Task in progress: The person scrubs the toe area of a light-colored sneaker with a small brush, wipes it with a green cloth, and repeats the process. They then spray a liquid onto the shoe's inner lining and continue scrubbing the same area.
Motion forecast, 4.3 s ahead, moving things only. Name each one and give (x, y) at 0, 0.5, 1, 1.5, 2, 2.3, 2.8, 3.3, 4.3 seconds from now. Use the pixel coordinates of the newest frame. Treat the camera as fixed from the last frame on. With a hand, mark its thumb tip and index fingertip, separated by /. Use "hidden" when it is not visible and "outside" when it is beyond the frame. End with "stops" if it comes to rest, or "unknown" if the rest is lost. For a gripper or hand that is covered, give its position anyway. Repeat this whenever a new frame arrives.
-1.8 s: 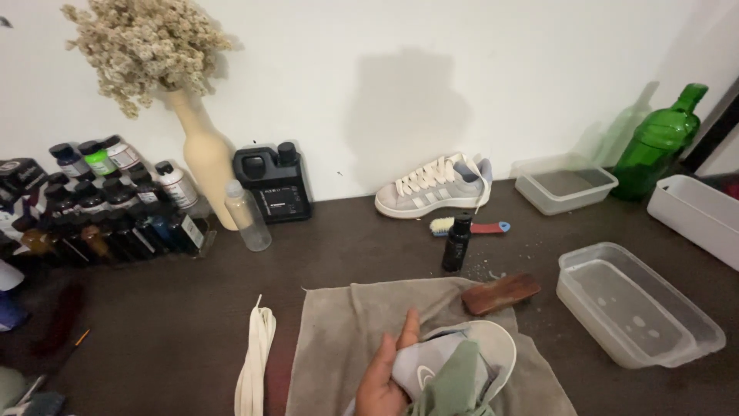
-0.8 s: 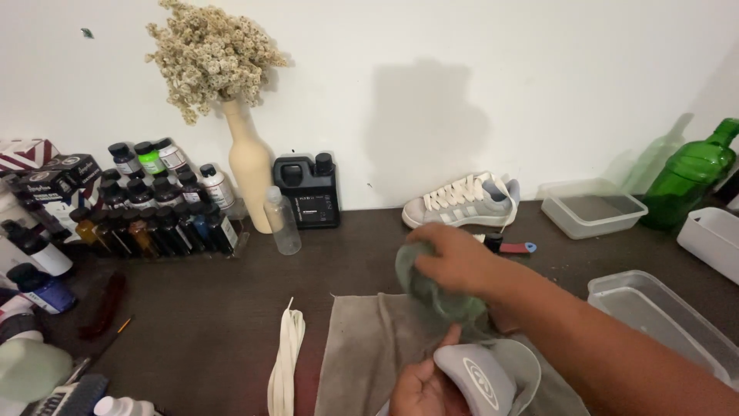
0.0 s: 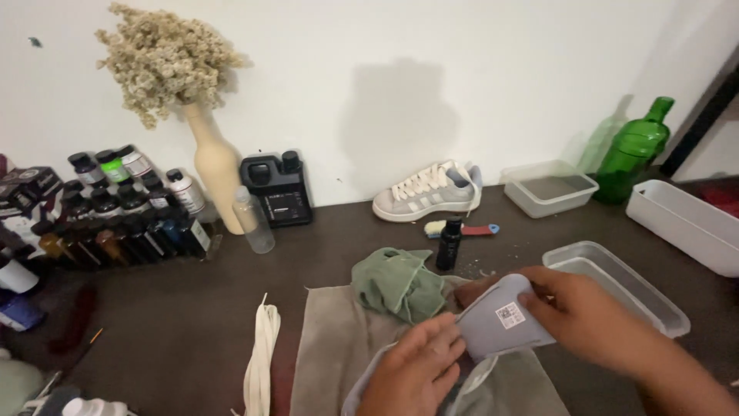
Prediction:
unlaced light grey sneaker: (468, 352) (448, 358) (447, 358) (447, 354) (449, 342) stops
brown wooden shoe brush: (471, 290) (471, 290) (471, 290) (471, 290) (500, 271) (494, 258) (498, 300) (501, 308) (501, 308)
small black bottle: (448, 244) (448, 244) (448, 244) (448, 244) (448, 244) (448, 244) (448, 244) (448, 244) (513, 251)
left hand: (442, 335)/(449, 318) (405, 355)/(412, 342) (410, 410)/(401, 403) (462, 297)/(452, 285) (454, 290)/(460, 285) (450, 288)/(457, 284) (451, 288)/(457, 283) (450, 288)/(458, 283) (448, 287)/(452, 277)
right hand: (522, 297)/(504, 288) (525, 288)/(515, 264) (477, 276)/(475, 273) (502, 281)/(478, 275) (501, 301)/(491, 286) (498, 273)/(512, 289) (505, 284)/(499, 290) (463, 256)/(468, 232) (514, 266)/(504, 234)

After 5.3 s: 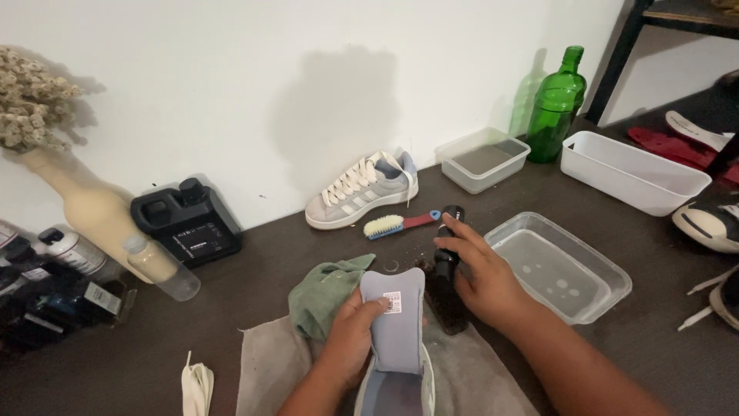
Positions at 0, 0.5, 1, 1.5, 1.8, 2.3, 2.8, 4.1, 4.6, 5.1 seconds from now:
brown wooden shoe brush: (446, 306) (446, 306) (446, 306) (446, 306) (446, 306) (446, 306) (446, 306) (446, 306) (446, 303) (551, 269)
right hand: (462, 269)/(438, 242) (459, 266)/(439, 241) (461, 265)/(441, 241) (460, 266)/(441, 241) (458, 261)/(437, 236) (456, 260)/(434, 232) (453, 255)/(431, 223) (432, 263)/(460, 227) (442, 336)/(460, 302) (579, 242)/(583, 218)

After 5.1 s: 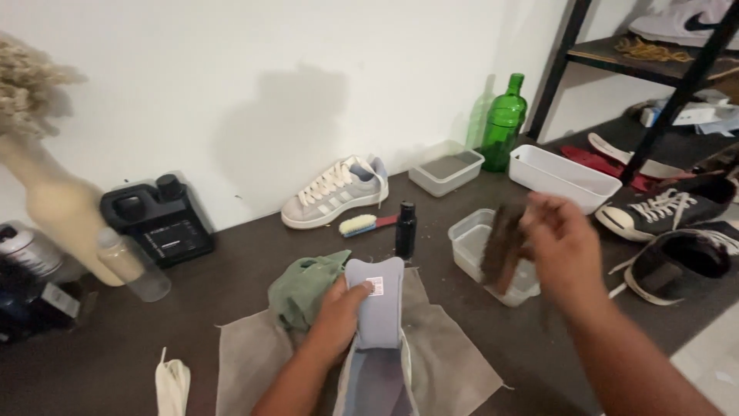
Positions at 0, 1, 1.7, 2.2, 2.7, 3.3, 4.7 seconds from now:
unlaced light grey sneaker: (376, 344) (380, 324) (382, 320) (381, 320) (380, 318) (378, 302) (377, 302)
brown wooden shoe brush: (505, 247) (497, 238) (493, 244) (494, 244) (500, 214) (523, 220) (531, 219)
right hand: (526, 219)/(527, 201) (503, 244)/(501, 231) (502, 252)/(495, 240) (510, 254)/(496, 247) (507, 223)/(509, 188) (527, 232)/(546, 199) (535, 230)/(559, 199)

